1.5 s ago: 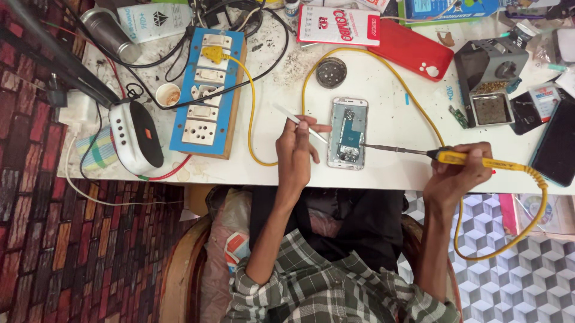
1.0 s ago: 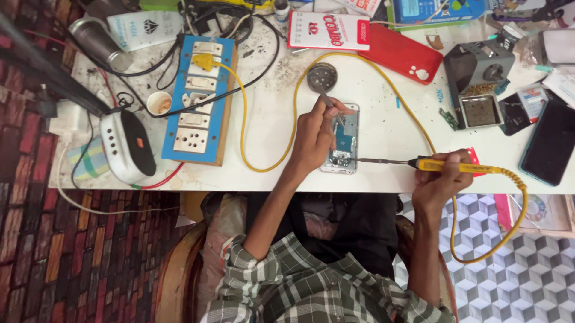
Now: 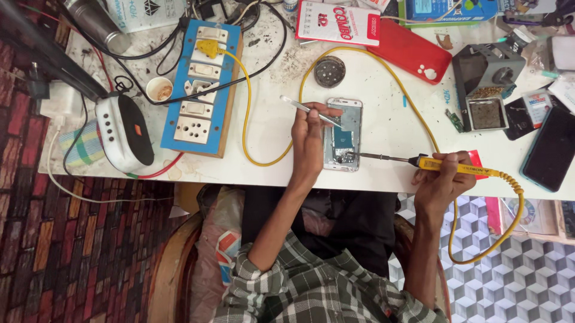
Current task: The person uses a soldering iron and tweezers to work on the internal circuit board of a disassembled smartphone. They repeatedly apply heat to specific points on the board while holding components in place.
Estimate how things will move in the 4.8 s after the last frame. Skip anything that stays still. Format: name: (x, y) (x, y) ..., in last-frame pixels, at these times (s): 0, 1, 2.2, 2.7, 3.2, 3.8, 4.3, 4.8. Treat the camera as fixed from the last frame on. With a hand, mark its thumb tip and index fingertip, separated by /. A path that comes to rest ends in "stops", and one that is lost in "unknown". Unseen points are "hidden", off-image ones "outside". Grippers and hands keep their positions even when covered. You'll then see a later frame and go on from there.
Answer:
yellow soldering iron: (429, 163) (424, 168) (430, 150) (427, 156) (425, 163) (424, 163) (418, 169) (417, 171)
metal tweezers: (311, 111) (312, 105) (305, 118) (308, 123) (312, 125) (316, 126) stops
left hand: (314, 107)/(327, 109) (316, 104)/(326, 98) (307, 123)/(320, 120) (312, 125)/(326, 125) (310, 135)/(321, 128) (314, 134)/(325, 129) (314, 136)/(325, 133) (315, 135)/(325, 136)
right hand: (455, 154)/(440, 163) (448, 160)/(433, 166) (445, 157)/(438, 153) (461, 151)/(440, 155) (458, 159)/(442, 163) (457, 158)/(437, 164) (450, 161)/(434, 169) (448, 164)/(433, 172)

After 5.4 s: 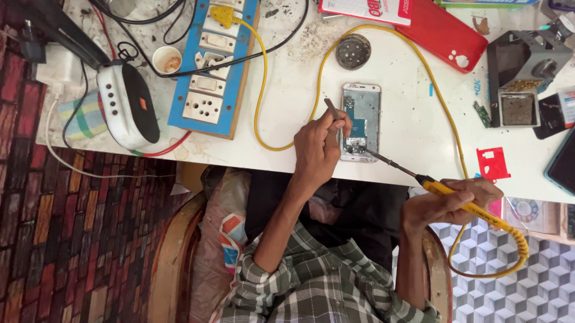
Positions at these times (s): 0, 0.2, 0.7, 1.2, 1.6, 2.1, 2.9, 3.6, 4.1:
yellow soldering iron: (433, 187) (435, 187) (428, 190) (423, 191) (425, 191) (430, 193) (432, 194) (417, 193) (421, 195)
right hand: (473, 189)/(451, 190) (476, 193)/(455, 191) (467, 187)/(457, 183) (455, 193)/(439, 193) (458, 193)/(450, 194) (471, 198)/(456, 198) (472, 202)/(446, 198) (433, 199)/(442, 188) (417, 201)/(464, 208)

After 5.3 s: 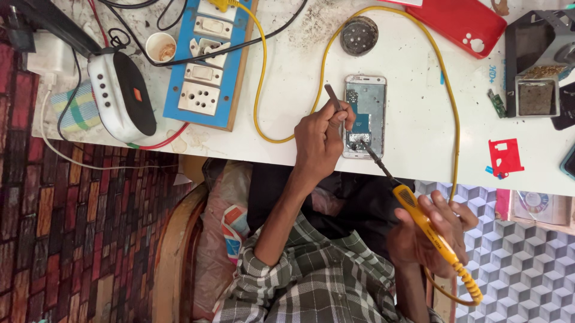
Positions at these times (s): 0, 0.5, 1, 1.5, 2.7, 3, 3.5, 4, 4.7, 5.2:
yellow soldering iron: (403, 195) (406, 192) (415, 184) (421, 186) (423, 186) (418, 190) (415, 189) (419, 184) (414, 189) (421, 186)
right hand: (400, 206)/(435, 214) (410, 204)/(452, 211) (428, 198)/(482, 199) (436, 196)/(487, 196) (443, 196)/(464, 197) (434, 202)/(464, 205) (436, 200)/(460, 208) (431, 194)/(461, 206) (427, 208)/(462, 212) (439, 201)/(467, 205)

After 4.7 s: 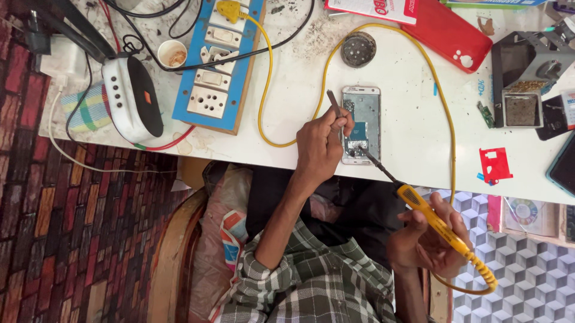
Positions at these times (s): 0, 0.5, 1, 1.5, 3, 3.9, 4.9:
yellow soldering iron: (409, 194) (416, 190) (419, 189) (415, 190) (474, 146) (450, 164) (452, 161)
metal tweezers: (338, 111) (339, 113) (344, 109) (343, 113) (331, 104) (339, 91) (340, 114)
left hand: (340, 117)/(348, 125) (341, 118)/(350, 126) (346, 116)/(355, 119) (344, 118)/(354, 123) (335, 106)/(349, 105) (341, 93)/(352, 91) (341, 117)/(355, 111)
right hand: (422, 212)/(455, 216) (433, 204)/(460, 208) (448, 195)/(436, 201) (452, 199)/(439, 199) (517, 164)/(491, 148) (494, 160)/(466, 168) (500, 162)/(467, 165)

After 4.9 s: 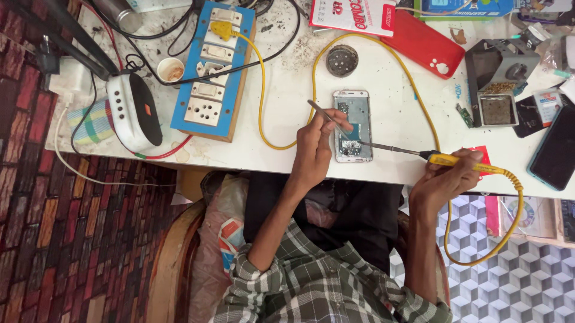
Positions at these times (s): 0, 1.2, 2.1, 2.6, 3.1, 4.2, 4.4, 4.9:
yellow soldering iron: (439, 159) (434, 159) (431, 157) (431, 157) (431, 155) (429, 158) stops
metal tweezers: (329, 118) (323, 121) (319, 114) (318, 112) (332, 120) (336, 118) (338, 118) (332, 120)
left hand: (329, 120)/(343, 114) (323, 127)/(334, 118) (322, 124)/(334, 122) (324, 119)/(333, 118) (328, 128)/(338, 116) (329, 136)/(336, 90) (331, 135)/(338, 90) (335, 133)/(328, 97)
right hand: (483, 156)/(454, 162) (475, 152)/(450, 162) (472, 152)/(445, 160) (471, 153)/(445, 158) (470, 148)/(445, 161) (469, 151)/(443, 160) stops

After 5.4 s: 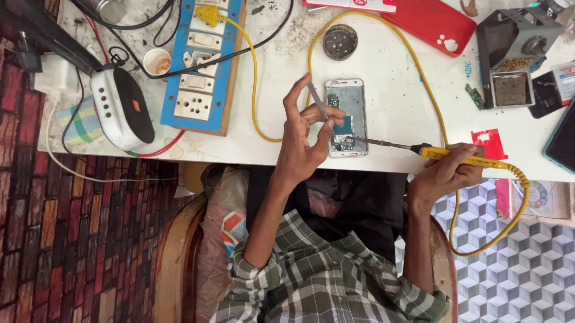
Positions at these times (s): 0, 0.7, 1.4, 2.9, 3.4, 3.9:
yellow soldering iron: (430, 153) (430, 156) (428, 159) (425, 161) stops
metal tweezers: (319, 104) (325, 110) (337, 108) (345, 102) (333, 103) (332, 104)
left hand: (331, 121)/(306, 76) (331, 117)/(318, 80) (336, 118)/(338, 84) (344, 114)/(349, 76) (338, 109)/(333, 78) (335, 108)/(330, 77)
right hand: (474, 147)/(447, 154) (475, 148)/(449, 161) (474, 153)/(450, 164) (472, 154)/(447, 166) stops

